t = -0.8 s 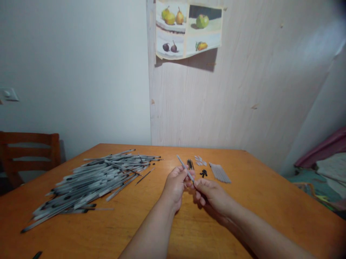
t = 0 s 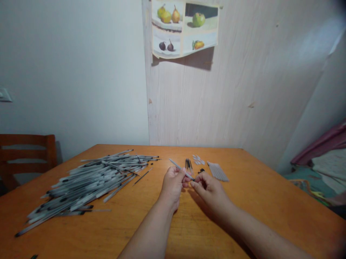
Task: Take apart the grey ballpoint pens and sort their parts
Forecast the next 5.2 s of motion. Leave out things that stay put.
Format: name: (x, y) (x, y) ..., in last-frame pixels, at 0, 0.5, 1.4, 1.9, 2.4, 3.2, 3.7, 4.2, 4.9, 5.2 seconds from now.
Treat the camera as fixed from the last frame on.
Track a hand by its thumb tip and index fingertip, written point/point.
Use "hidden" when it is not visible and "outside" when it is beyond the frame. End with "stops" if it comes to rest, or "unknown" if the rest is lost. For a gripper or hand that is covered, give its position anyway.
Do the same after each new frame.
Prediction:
grey ballpoint pen barrel: (182, 170) (182, 170) (182, 171) (181, 170) (181, 170) (175, 171) stops
small black end cap: hidden hidden hidden hidden hidden (196, 181) (206, 174) (205, 176) (204, 176) hidden
left hand: (187, 167)/(183, 172) (186, 168)/(183, 172) (187, 167)/(183, 173) (187, 167)/(182, 173) (187, 167)/(182, 173) (178, 166)/(177, 172) (173, 169)/(175, 172) (174, 169)/(176, 172) stops
right hand: (193, 182)/(196, 187) (193, 180)/(196, 188) (193, 180)/(195, 186) (193, 179)/(195, 185) (192, 181)/(196, 185) (195, 179)/(198, 186) (207, 175)/(208, 176) (205, 178)/(208, 180) (206, 177)/(208, 180) (206, 175)/(206, 178)

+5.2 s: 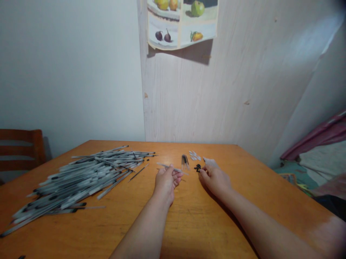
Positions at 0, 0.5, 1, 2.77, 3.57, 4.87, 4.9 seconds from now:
grey ballpoint pen barrel: (170, 167) (171, 168) (153, 165) (158, 166) (169, 164) (223, 164) (222, 164)
thin ink refill: hidden hidden (185, 167) (178, 161) stops
left hand: (173, 165)/(174, 168) (174, 166)/(173, 170) (159, 162)/(161, 166) (162, 161)/(163, 166) (173, 165)/(172, 170) stops
right hand: (202, 170)/(202, 173) (191, 178)/(190, 183) (201, 176)/(203, 181) (184, 168)/(186, 170) (175, 174)/(176, 177) (227, 171)/(226, 174) (227, 171)/(226, 174)

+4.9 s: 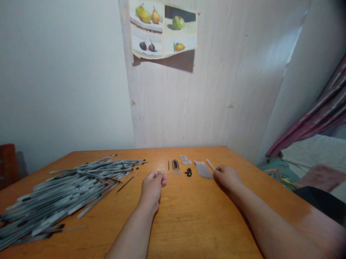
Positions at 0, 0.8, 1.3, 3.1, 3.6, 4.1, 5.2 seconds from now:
left hand: (164, 171)/(164, 177) (164, 171)/(164, 177) (165, 171)/(164, 178) (157, 170)/(155, 172) (119, 183)/(121, 184) (99, 195)/(102, 195) (109, 202)/(109, 198)
right hand: (217, 173)/(216, 176) (215, 171)/(214, 176) (215, 172)/(211, 174) (185, 186)/(192, 194) stops

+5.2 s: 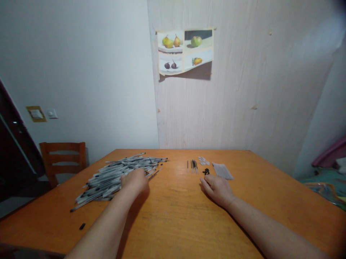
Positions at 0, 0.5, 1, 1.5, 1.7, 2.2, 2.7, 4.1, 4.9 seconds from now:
grey ballpoint pen: (147, 176) (175, 168) (180, 170) (180, 171) (180, 171) (180, 171) (179, 170) (190, 170) (190, 168)
left hand: (143, 185)/(143, 182) (178, 162)/(178, 163) (182, 166)/(181, 166) (181, 167)/(181, 168) (180, 167)/(180, 167) (181, 167)/(179, 167) (180, 167)/(180, 167) (190, 168)/(189, 166) (191, 166)/(192, 167)
right hand: (203, 181)/(207, 188) (202, 181)/(207, 188) (200, 183)/(206, 190) (200, 185)/(206, 193) (200, 185)/(206, 193) (200, 186)/(206, 193) (200, 186)/(206, 193) (197, 183)/(201, 191) (200, 176)/(199, 186)

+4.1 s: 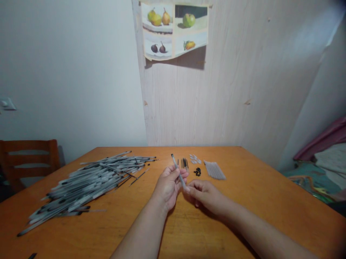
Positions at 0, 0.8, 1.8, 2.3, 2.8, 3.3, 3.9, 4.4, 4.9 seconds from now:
right hand: (187, 188)/(192, 197) (191, 180)/(189, 191) (189, 183)/(192, 195) (190, 182)/(189, 192) (188, 184)/(193, 194) (191, 181)/(190, 192) (187, 183)/(191, 194) (189, 184)/(192, 194) (190, 180)/(187, 192)

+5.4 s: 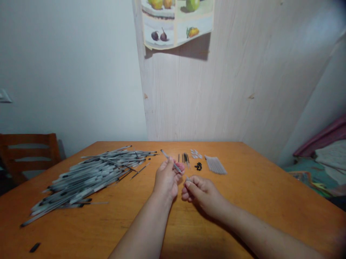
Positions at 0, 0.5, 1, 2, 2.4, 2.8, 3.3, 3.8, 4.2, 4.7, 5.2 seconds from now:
grey ballpoint pen: (172, 161) (167, 162) (168, 163) (170, 163) (171, 163) (171, 163) (184, 163) (194, 169) (188, 164) (184, 164) (183, 164)
translucent pen tip: (188, 183) (192, 171) (201, 158) (196, 152) (196, 153) hidden hidden hidden hidden hidden hidden
left hand: (173, 158)/(175, 163) (168, 159)/(170, 163) (169, 159)/(171, 163) (171, 159)/(173, 163) (172, 159)/(174, 164) (172, 159)/(175, 164) (189, 166)/(191, 169) (193, 172)/(193, 167) (191, 163)/(193, 164) (185, 160)/(188, 163) (185, 160)/(188, 165)
right hand: (186, 180)/(185, 189) (192, 175)/(190, 175) (201, 159)/(202, 162) (198, 154)/(198, 155) (197, 155)/(197, 156) (197, 152)/(198, 155) (197, 151)/(196, 160) (207, 158)/(206, 165) (203, 164)/(201, 166) (201, 167)/(196, 180) (197, 172)/(198, 181)

